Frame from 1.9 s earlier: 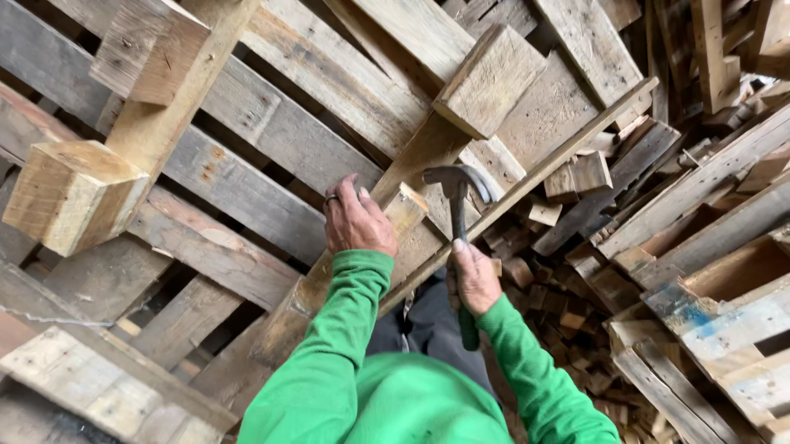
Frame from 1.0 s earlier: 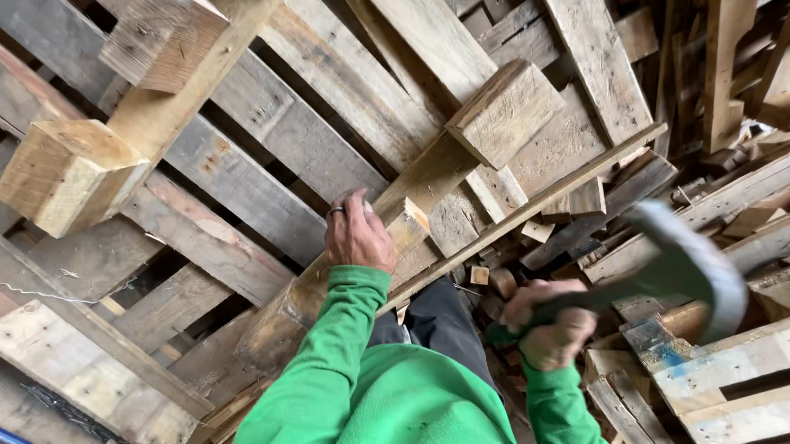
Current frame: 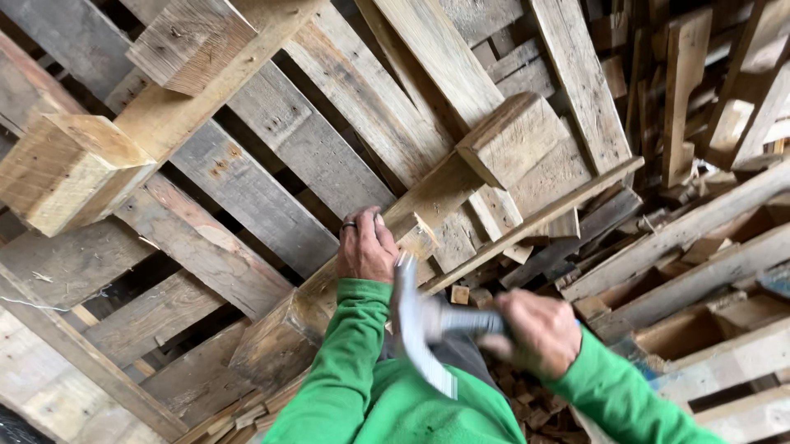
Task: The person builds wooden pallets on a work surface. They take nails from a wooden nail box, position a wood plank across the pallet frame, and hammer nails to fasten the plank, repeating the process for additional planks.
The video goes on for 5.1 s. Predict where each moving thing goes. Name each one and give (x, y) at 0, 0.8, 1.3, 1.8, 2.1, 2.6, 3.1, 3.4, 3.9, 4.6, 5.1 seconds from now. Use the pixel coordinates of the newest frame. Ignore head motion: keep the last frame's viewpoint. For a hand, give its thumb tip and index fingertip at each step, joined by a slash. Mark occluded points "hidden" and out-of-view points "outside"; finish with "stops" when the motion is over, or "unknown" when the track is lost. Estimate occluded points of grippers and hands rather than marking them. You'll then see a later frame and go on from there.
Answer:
claw hammer: (457, 321) (504, 225) (498, 224) (487, 232) (447, 140) (462, 43) (457, 16) (330, 100) (341, 89) (368, 142) (397, 138)
left hand: (379, 218)/(374, 206) (378, 218)/(377, 208) (379, 214)/(377, 204) (371, 187)/(370, 176) outside outside/(178, 1) outside outside outside outside/(169, 7) outside
right hand: (483, 344)/(498, 318) (506, 248)/(517, 257) (497, 256)/(495, 258) (478, 282)/(483, 276) (453, 203)/(446, 181) (438, 101)/(407, 133) (398, 109)/(392, 129) (346, 137)/(370, 143) (377, 141)/(360, 126) (403, 133)/(415, 109) (398, 145)/(411, 116)

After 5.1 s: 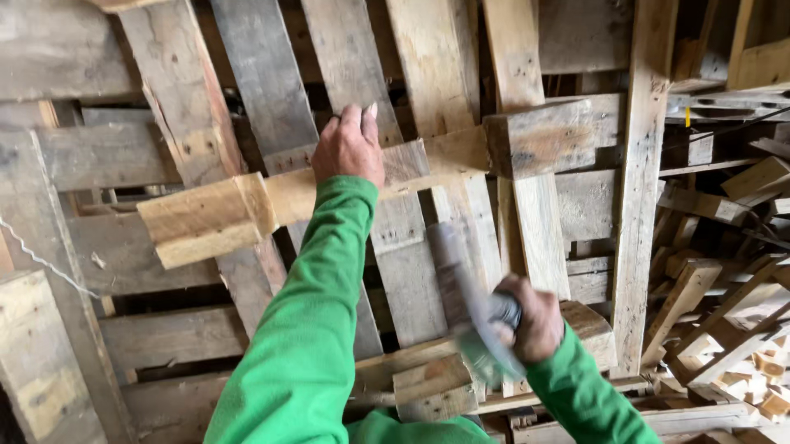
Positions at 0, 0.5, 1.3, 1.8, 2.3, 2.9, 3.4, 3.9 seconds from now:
claw hammer: (481, 308) (576, 216) (487, 217) (458, 301) (449, 355) (446, 360) (446, 354) (433, 347)
left hand: (370, 111)/(360, 118) (378, 107)/(369, 121) (219, 140)/(222, 156) (182, 129)/(178, 121) (318, 231)/(302, 220) (327, 223)/(316, 245) (332, 235)/(309, 237) outside
right hand: (482, 319)/(499, 294) (526, 259)/(516, 268) (466, 241)/(474, 258) (447, 330)/(457, 351) (442, 401)/(453, 401) (435, 405)/(447, 403) (430, 394)/(436, 385) (421, 389)/(432, 384)

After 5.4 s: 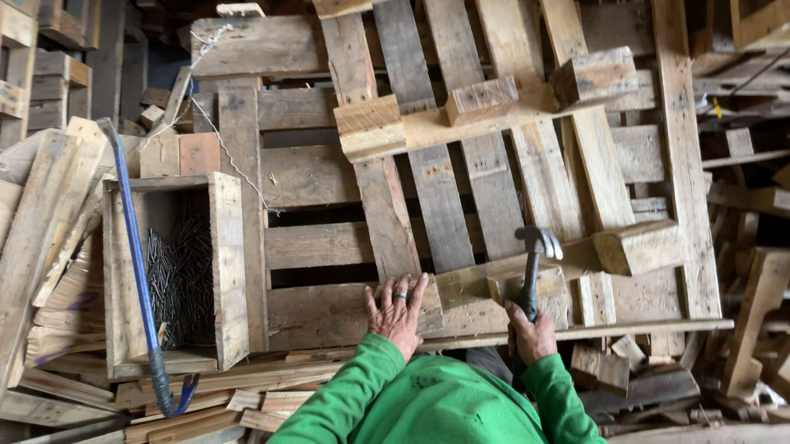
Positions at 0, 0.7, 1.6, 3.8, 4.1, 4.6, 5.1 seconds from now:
claw hammer: (531, 279) (440, 270) (198, 246) (202, 313) stops
cracked weathered plank: hidden hidden hidden hidden (226, 188) (375, 191) (407, 205)
light wooden plank: hidden hidden hidden hidden (246, 177) (380, 165) (482, 45)
left hand: (421, 339)/(423, 271) (454, 278)/(452, 273) (218, 248)/(213, 257) unknown
right hand: (506, 301)/(510, 315) (434, 318)/(440, 300) (387, 290)/(394, 267) (267, 124)/(246, 140) (449, 207)/(418, 204) (557, 224)/(535, 226) (638, 18)/(622, 26)

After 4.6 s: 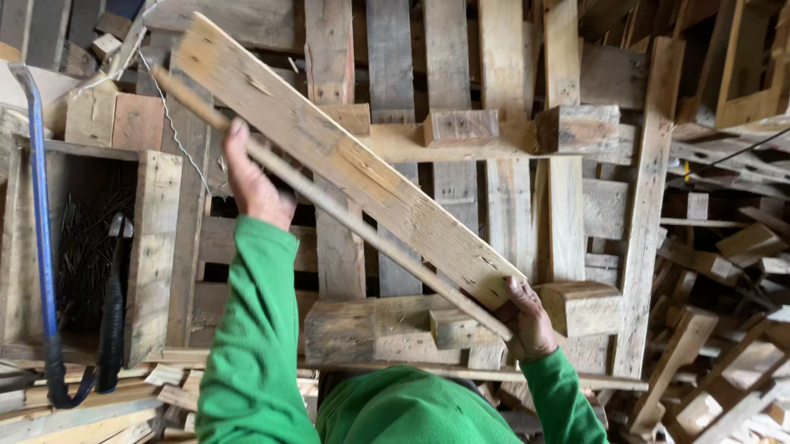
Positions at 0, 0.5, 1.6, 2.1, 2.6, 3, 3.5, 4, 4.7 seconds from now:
cracked weathered plank: (333, 207) (367, 224) (453, 319) (485, 305) (409, 295) (405, 310) (388, 318) (354, 347) (339, 349)
light wooden plank: (352, 166) (483, 69) hidden hidden hidden hidden hidden (390, 97) (390, 97)
pallet frame with blocks: (453, 138) (453, 138) (453, 138) (453, 138) (453, 138) (453, 138) (426, 150) (388, 169) (382, 163)
left hand: (232, 133)/(245, 130) (243, 225)/(260, 189) (362, 352)/(369, 361) (301, 329)/(323, 300) (238, 290)/(262, 271) (230, 254)/(252, 245) (222, 251)/(228, 255) (165, 294)/(178, 292) (177, 282)/(192, 282)
right hand: (513, 277)/(493, 271) (639, 88)/(623, 88) (617, 317)/(620, 304) (597, 305)/(600, 304) (587, 323)/(575, 317) (585, 335)/(565, 323) (567, 349)/(551, 334) (533, 372)/(522, 359) (493, 390)/(512, 370)

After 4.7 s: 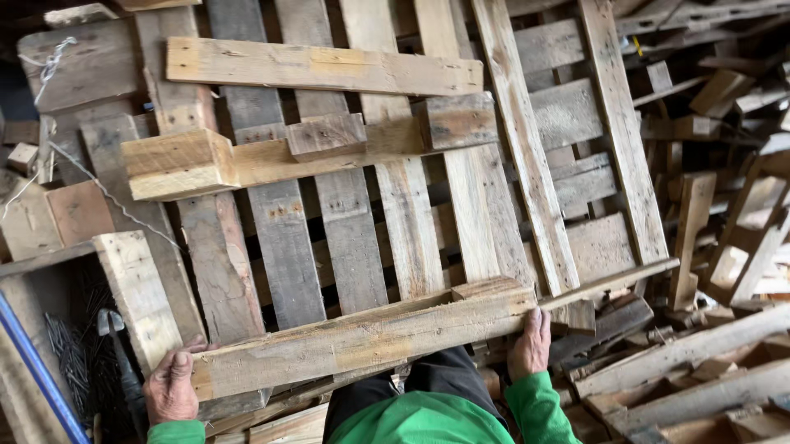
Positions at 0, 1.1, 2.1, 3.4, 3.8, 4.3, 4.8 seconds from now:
cracked weathered plank: (367, 342) (376, 363) (379, 310) (346, 324) (351, 325) (355, 335) (353, 336)
pallet frame with blocks: (333, 148) (331, 160) (322, 156) (330, 207) (313, 160) stops
left hand: (180, 344)/(197, 338) (175, 420)/(192, 413) (195, 373)/(183, 366) (168, 393)/(156, 399) (192, 384)/(170, 396) (196, 389)/(170, 393) (189, 400)/(152, 411)
right hand: (526, 319)/(537, 293) (554, 299)/(546, 296) (530, 265)/(530, 263) (512, 258)/(517, 259) (515, 263)/(512, 255) (521, 288)/(518, 280) (522, 289)/(519, 280)

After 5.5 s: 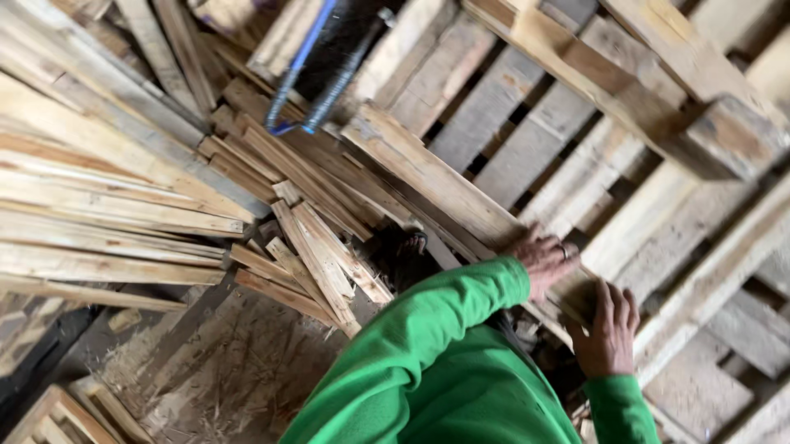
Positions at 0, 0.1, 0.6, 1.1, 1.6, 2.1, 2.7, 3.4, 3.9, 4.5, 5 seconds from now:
claw hammer: (346, 72) (346, 72) (346, 72) (346, 72) (346, 72) (346, 72) (346, 72) (346, 72) (352, 69) (421, 51) (589, 367)
handful of nails: hidden hidden hidden hidden hidden (364, 32) (331, 25) (357, 160) (307, 126) (310, 134) (502, 211)
left hand: (538, 308)/(579, 256) (542, 312)/(588, 253) (355, 126)/(352, 113) (365, 24)/(350, 4) (373, 57)/(367, 40) (366, 42)/(367, 32) (324, 3)/(339, 9) (355, 151)/(367, 158) (316, 112)/(325, 122) (303, 118)/(316, 117) (496, 211)/(502, 216)
right hand: (562, 316)/(600, 276) (563, 317)/(603, 276) (475, 224)/(474, 203) (395, 161)/(387, 150) (412, 166)/(408, 151) (410, 161)/(408, 148) (407, 153)/(405, 142) (359, 76)/(384, 78) (334, 111)/(357, 118) (414, 121)/(421, 121) (534, 389)/(540, 393)

